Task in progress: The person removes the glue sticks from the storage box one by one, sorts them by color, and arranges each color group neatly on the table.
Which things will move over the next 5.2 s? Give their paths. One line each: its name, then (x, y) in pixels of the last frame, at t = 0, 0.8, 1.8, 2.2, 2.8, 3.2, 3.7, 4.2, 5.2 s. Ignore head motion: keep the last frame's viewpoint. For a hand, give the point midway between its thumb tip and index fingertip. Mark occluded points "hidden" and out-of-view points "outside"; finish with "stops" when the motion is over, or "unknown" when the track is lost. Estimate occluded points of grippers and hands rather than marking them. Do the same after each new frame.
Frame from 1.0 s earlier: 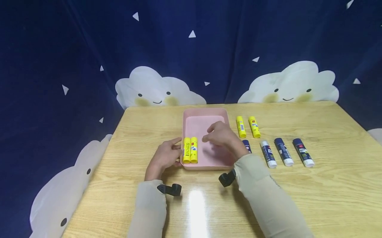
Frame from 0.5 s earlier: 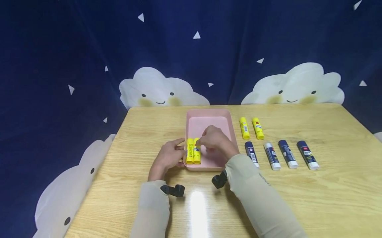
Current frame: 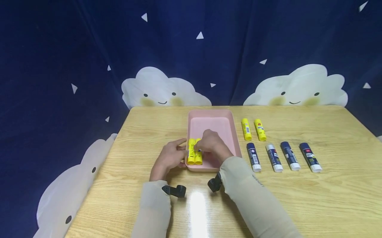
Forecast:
yellow glue stick: (199, 152) (202, 152) (216, 140) (225, 138) (241, 134) (250, 132) (263, 131) (275, 129) (279, 129)
right hand: (201, 146) (202, 146) (215, 138) (224, 136) (240, 131) (250, 128) (262, 125) (274, 123) (276, 125)

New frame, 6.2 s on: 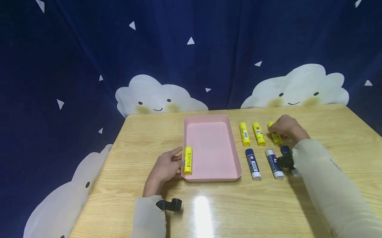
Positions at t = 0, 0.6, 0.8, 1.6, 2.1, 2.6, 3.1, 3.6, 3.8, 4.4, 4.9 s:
right hand: (272, 130) (275, 127) (277, 124) (262, 123) (240, 129) (219, 136) (208, 144) (197, 151) (194, 153) (190, 158) (191, 158)

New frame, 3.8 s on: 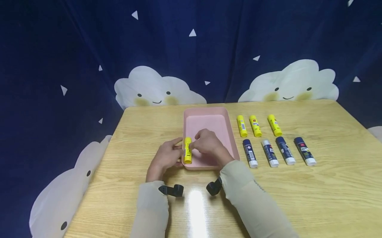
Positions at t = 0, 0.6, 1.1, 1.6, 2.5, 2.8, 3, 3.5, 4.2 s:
yellow glue stick: (188, 151) (188, 151) (192, 151) (193, 151) (211, 142) (219, 136) (225, 134) (241, 128) (256, 128)
right hand: (195, 143) (190, 149) (192, 149) (193, 149) (209, 141) (218, 136) (225, 133) (240, 125) (255, 123)

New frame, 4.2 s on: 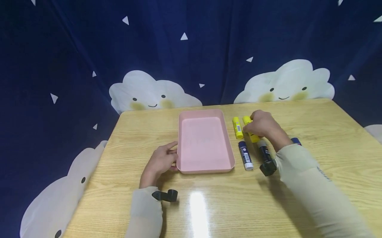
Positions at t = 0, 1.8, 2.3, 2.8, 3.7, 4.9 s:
yellow glue stick: (251, 130) (284, 124) (284, 126) (284, 129) (284, 129) (292, 130)
right hand: (250, 124) (284, 120) unknown

